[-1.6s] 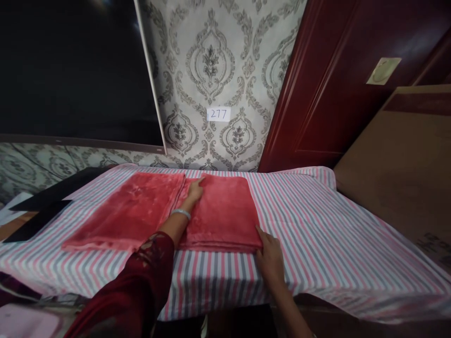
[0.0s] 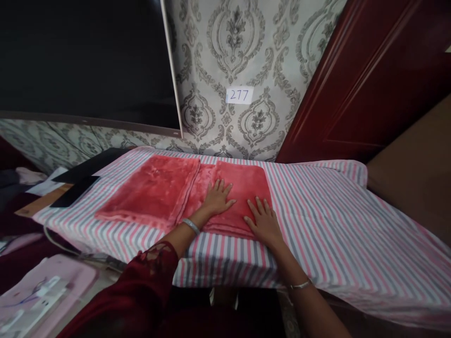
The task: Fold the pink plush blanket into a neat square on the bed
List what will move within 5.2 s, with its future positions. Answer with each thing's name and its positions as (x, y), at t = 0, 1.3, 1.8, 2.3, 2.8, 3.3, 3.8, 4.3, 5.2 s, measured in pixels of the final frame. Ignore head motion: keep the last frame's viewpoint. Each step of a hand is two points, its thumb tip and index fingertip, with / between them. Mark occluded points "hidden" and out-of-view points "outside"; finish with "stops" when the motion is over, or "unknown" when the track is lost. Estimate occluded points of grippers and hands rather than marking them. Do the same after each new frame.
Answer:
pink plush blanket: (192, 194) (192, 194) (188, 195) (184, 195) (197, 200) (209, 190) (237, 195) stops
left hand: (235, 200)/(231, 184) (128, 193)/(120, 185) unknown
right hand: (246, 216)/(249, 201) (228, 196)/(229, 183) (213, 168)/(221, 162) (211, 176)/(217, 168) (170, 153)/(172, 160) (197, 144)/(196, 139) (261, 183)/(257, 182) (261, 180)/(262, 178) (271, 205)/(276, 199)

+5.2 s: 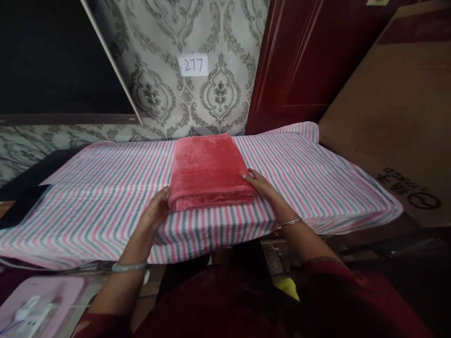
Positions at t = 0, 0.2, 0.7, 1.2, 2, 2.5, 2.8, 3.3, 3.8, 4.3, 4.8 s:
left hand: (172, 187)/(179, 186) (177, 203)/(168, 186) (173, 190)/(168, 179) (178, 206)/(179, 191) (179, 191)/(181, 193) (173, 198)/(178, 194) (175, 208)/(180, 203) (174, 200)/(175, 206) (174, 200)/(174, 204) (172, 200)/(173, 198) (169, 197)/(173, 190)
right hand: (241, 175)/(245, 169) (240, 177)/(239, 170) (240, 176)/(240, 166) (215, 206)/(211, 205) (192, 207)/(187, 203) (189, 198)/(191, 201) (190, 198)/(190, 201) (196, 198)/(189, 197) (188, 216)/(177, 204) (185, 216)/(177, 202) (178, 218)/(176, 201)

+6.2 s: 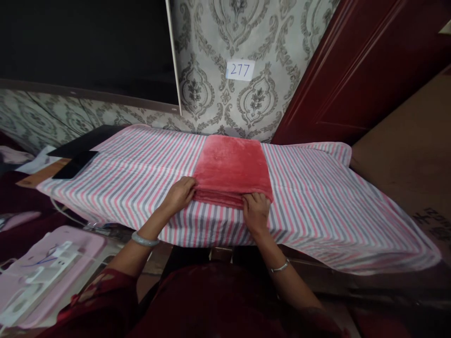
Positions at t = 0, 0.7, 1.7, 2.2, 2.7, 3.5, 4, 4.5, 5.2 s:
pink plush blanket: (233, 171) (233, 171) (233, 169) (233, 171) (233, 173) (231, 174) (208, 184) (186, 195) (224, 177)
left hand: (194, 188)/(198, 187) (193, 191)/(198, 189) (211, 192)/(217, 183) (195, 179)/(193, 174) (195, 191)/(200, 194) (228, 189)/(226, 185) unknown
right hand: (245, 197)/(241, 199) (248, 199)/(243, 199) (239, 207)/(238, 190) (276, 197)/(274, 189) (264, 189)/(262, 182) (257, 194)/(262, 181) (262, 183)/(262, 179) (230, 172)/(227, 175) (264, 183)/(261, 181)

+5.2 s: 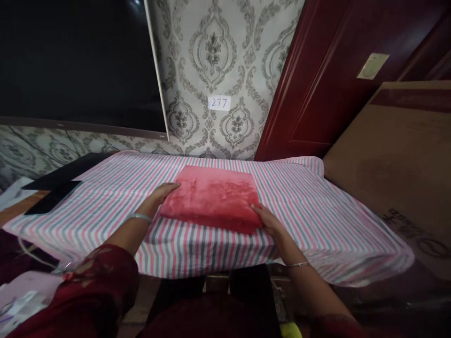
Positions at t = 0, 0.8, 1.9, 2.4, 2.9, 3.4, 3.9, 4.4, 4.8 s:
pink plush blanket: (213, 197) (215, 198) (211, 196) (215, 203) (219, 205) (220, 207) (218, 205) stops
left hand: (184, 182)/(179, 182) (170, 191)/(165, 198) unknown
right hand: (249, 201)/(248, 198) (250, 196)/(251, 197) (248, 177)/(249, 176) unknown

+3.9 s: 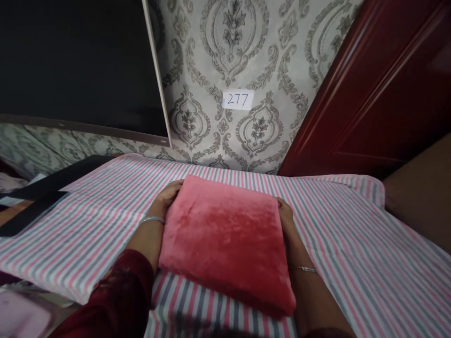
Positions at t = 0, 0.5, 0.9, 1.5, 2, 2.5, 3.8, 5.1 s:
left hand: (192, 190)/(194, 185) (197, 195)/(194, 189) (198, 191)/(194, 187) (197, 189)/(191, 188) (195, 191)/(192, 188) (186, 177)/(185, 176) (157, 249)/(154, 247) (156, 255)/(156, 247)
right hand: (269, 203)/(266, 203) (269, 203)/(265, 200) (275, 198)/(273, 206) (267, 204)/(271, 201) (272, 204)/(270, 205) (281, 195)/(276, 191) (285, 296)/(282, 284) (274, 307)/(282, 305)

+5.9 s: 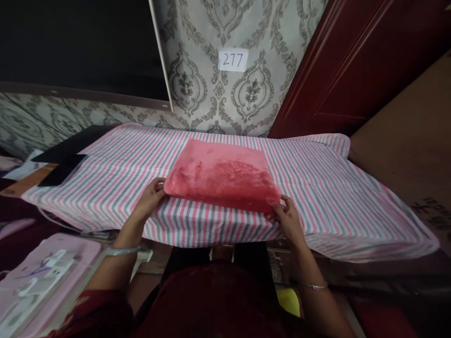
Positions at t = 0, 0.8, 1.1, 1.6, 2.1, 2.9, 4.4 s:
left hand: (172, 190)/(167, 184) (174, 180)/(169, 184) (176, 184)/(172, 187) (176, 182)/(173, 184) (230, 202)/(234, 182) (230, 209)/(237, 190) (215, 210)/(220, 190)
right hand: (271, 203)/(275, 199) (264, 198)/(268, 205) (267, 200)/(268, 209) (267, 200)/(269, 210) (237, 177)/(229, 166) (234, 159)/(232, 150) (208, 158)/(205, 149)

